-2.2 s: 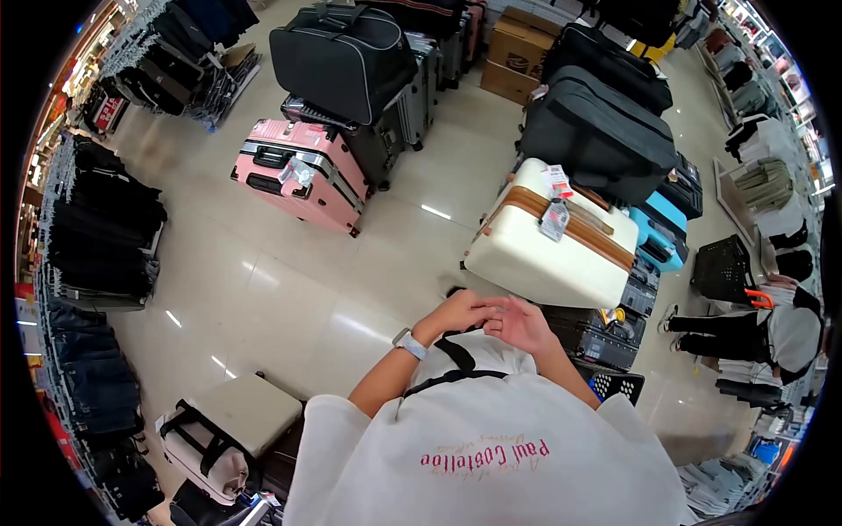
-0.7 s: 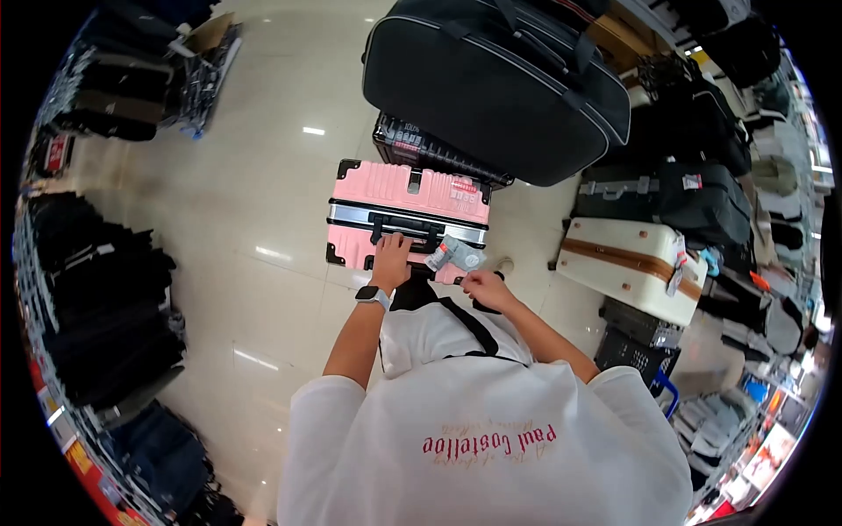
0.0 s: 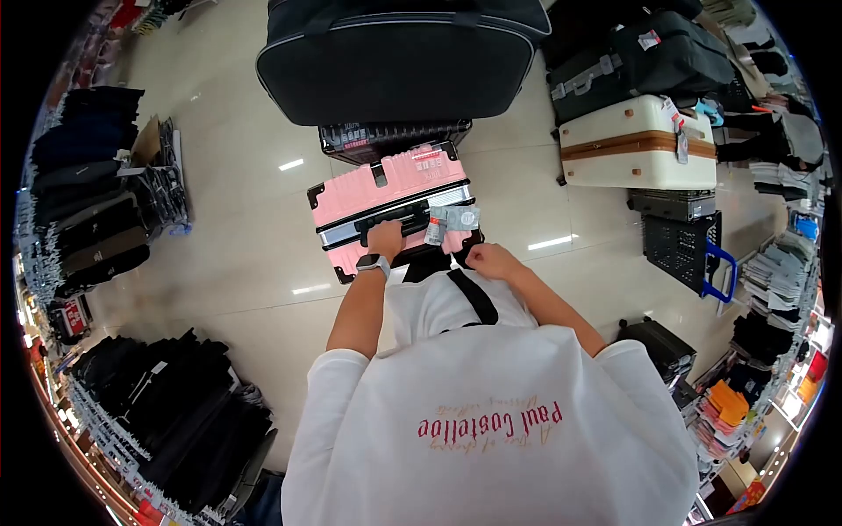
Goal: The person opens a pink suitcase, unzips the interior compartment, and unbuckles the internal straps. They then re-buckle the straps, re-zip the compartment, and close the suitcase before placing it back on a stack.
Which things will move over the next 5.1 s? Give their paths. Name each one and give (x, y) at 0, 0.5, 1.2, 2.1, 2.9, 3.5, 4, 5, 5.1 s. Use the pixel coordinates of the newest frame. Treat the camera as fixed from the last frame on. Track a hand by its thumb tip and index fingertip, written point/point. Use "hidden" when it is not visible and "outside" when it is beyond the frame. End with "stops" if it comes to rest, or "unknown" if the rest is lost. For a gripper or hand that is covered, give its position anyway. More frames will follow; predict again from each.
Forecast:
pink hard-shell suitcase: (393, 210) (390, 224) (391, 252) (384, 252) (401, 201) (409, 198) stops
black duffel bag with grey piping: (399, 55) (399, 55) (399, 55) (399, 55) (399, 55) (399, 55) (399, 55) (403, 27) (399, 4)
left hand: (404, 237)/(398, 228) (411, 260)/(404, 250) (426, 285)/(416, 281) (398, 281)/(386, 275) (407, 230)/(398, 223) (418, 230)/(417, 219) (303, 108)/(290, 113) (269, 30)/(264, 39) (268, 8)/(263, 17)
right hand: (470, 261)/(473, 261) (497, 235)/(499, 235) (493, 230)/(496, 228) (491, 230)/(494, 229) (520, 258)/(521, 261) (513, 239)/(515, 241) (540, 99)/(534, 104) outside outside

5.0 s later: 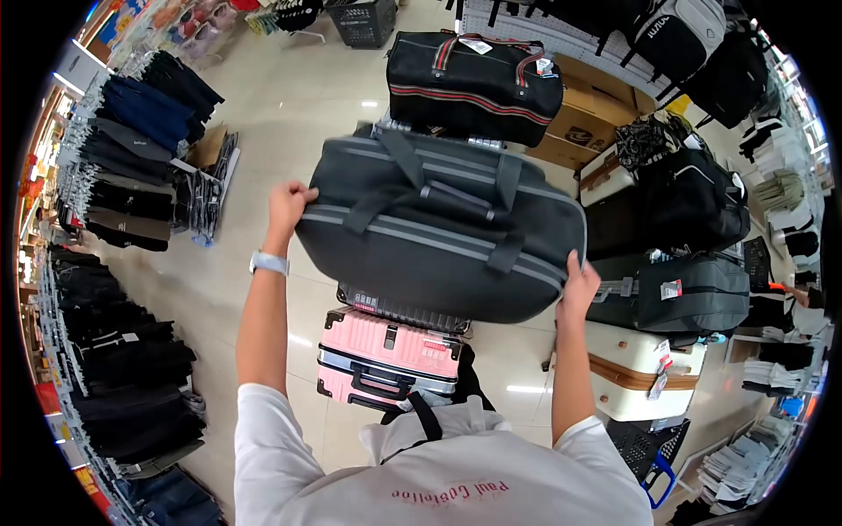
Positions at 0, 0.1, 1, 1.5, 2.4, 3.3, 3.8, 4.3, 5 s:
pink hard-shell suitcase: (391, 360) (391, 360) (388, 357) (396, 353) (403, 379) (389, 402) (333, 397) (366, 304) (398, 247)
black duffel bag with grey piping: (441, 226) (447, 201) (477, 130) stops
left hand: (315, 192)/(308, 199) (319, 168)/(313, 176) (323, 343)/(315, 343) (321, 368)/(322, 366) (327, 399)/(325, 386) (296, 412)/(289, 406) (222, 419)/(217, 428) (306, 362)/(299, 367) (372, 298)/(372, 275)
right hand: (575, 249)/(567, 261) (588, 217)/(578, 222) (523, 301)/(519, 306) (376, 396)/(376, 383) (370, 414)/(379, 408) (409, 478)/(416, 470) (481, 465)/(485, 469) (514, 357)/(518, 355) (526, 312)/(533, 306)

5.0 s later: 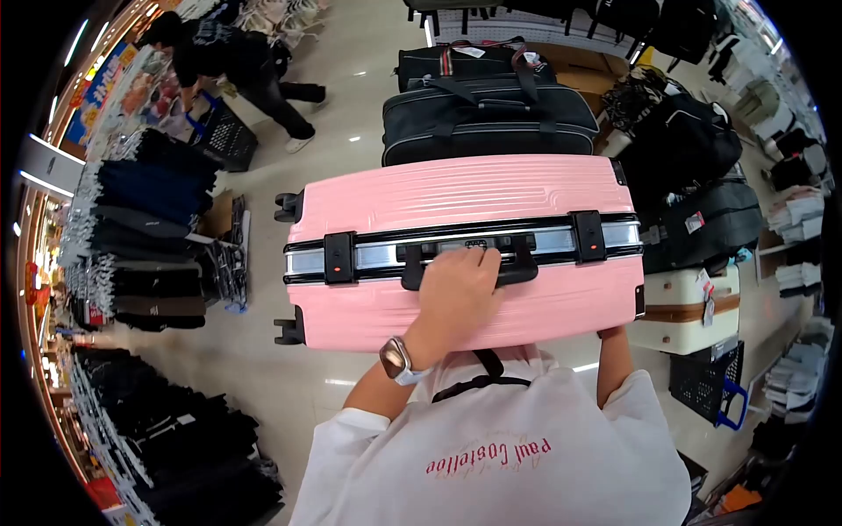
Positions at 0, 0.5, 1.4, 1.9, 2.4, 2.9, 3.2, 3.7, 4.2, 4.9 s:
pink hard-shell suitcase: (463, 252) (460, 255) (470, 243) (461, 246) (458, 247) (462, 245) (461, 247) (462, 245) (475, 236) (474, 241)
left hand: (493, 286)/(491, 266) (357, 272)/(324, 257) (356, 252)/(327, 255) (356, 251)/(325, 253) (357, 250)/(326, 245) (357, 255)/(341, 231) (357, 255)/(342, 232) (357, 255)/(337, 230) (356, 256)/(325, 222) (357, 274)/(331, 244)
right hand: (597, 270)/(600, 264) (596, 269)/(598, 260) (580, 233)/(606, 206) (578, 238)/(603, 220) (579, 236)/(601, 218) (579, 239)/(587, 204) (578, 238)/(587, 206) (578, 237)/(591, 201) (586, 228)/(599, 194) (587, 186)/(586, 163)

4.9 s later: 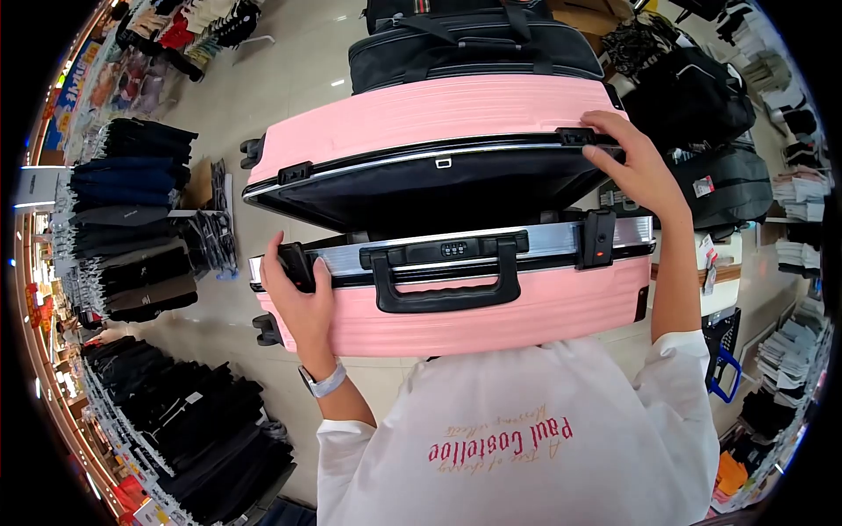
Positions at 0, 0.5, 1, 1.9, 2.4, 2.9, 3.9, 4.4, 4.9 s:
pink hard-shell suitcase: (447, 221) (440, 226) (435, 235) (440, 270) (472, 293) (484, 299) (458, 256) (441, 236) (443, 242)
left hand: (318, 263)/(285, 234) (322, 283)/(288, 258) (448, 310)/(423, 266) (431, 351)/(404, 325) (439, 400)/(407, 385) (475, 399)/(448, 393) (360, 320)/(342, 306) (302, 178)/(295, 182) (298, 174)/(287, 176)
right hand: (593, 152)/(592, 121) (508, 158)/(479, 111) (509, 127)/(488, 103) (480, 108)/(469, 95) (477, 112)/(479, 109) (526, 104)/(529, 96) (503, 64)/(492, 52) (497, 68)/(484, 47) (496, 62)/(489, 42)

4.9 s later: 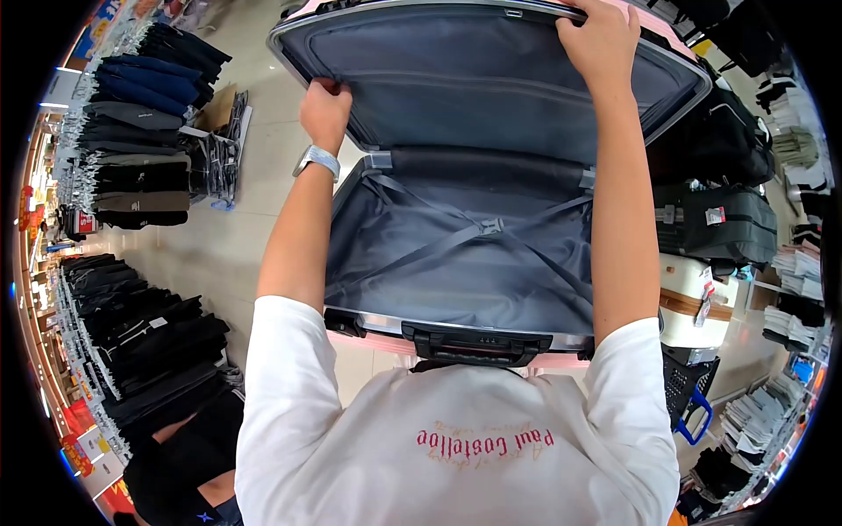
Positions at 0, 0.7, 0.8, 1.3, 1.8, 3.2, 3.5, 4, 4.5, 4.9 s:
pink hard-shell suitcase: (480, 174) (480, 184) (482, 184) (495, 184) (534, 187) (465, 167) (476, 173) (480, 163) (493, 162) (456, 173)
left hand: (345, 82)/(332, 84) (345, 78)/(336, 79) (342, 78)/(334, 78) (370, 87)/(361, 88) (611, 150)/(603, 145) (521, 171)/(512, 145) (521, 203)/(510, 170) (520, 212)/(508, 171) (522, 212)/(509, 171) (533, 180)/(516, 137)
right hand: (575, 18)/(572, 2) (573, 23)/(569, 6) (572, 23)/(570, 6) (576, 22)/(575, 11) (581, 25)/(577, 13) (517, 44)/(493, 47) (489, 99)/(494, 99) (489, 83)/(496, 83) (494, 89)/(503, 96) (399, 133)/(420, 122)

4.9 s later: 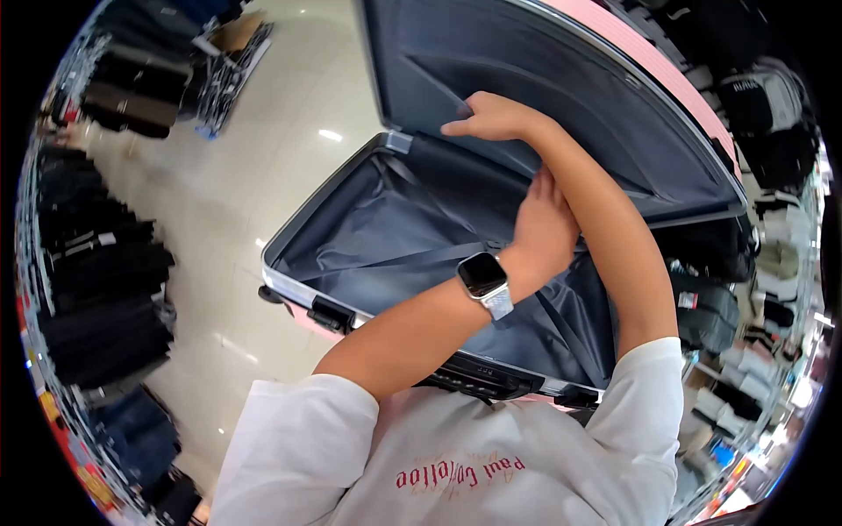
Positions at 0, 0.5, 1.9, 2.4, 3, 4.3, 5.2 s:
pink hard-shell suitcase: (493, 191) (482, 193) (541, 211) (545, 213) (530, 201) (513, 195) (502, 194)
left hand: (566, 226)/(569, 180) (551, 231)/(553, 190) (564, 244)/(568, 204) (637, 162)/(622, 164) (640, 170)/(629, 174) (410, 66)/(401, 68) (400, 124)/(394, 119)
right hand: (449, 127)/(470, 123) (497, 88)/(502, 101) (652, 167)/(652, 173) (644, 173)/(643, 176) (644, 178)/(637, 186) (649, 187)/(639, 187) (599, 219)/(609, 227)

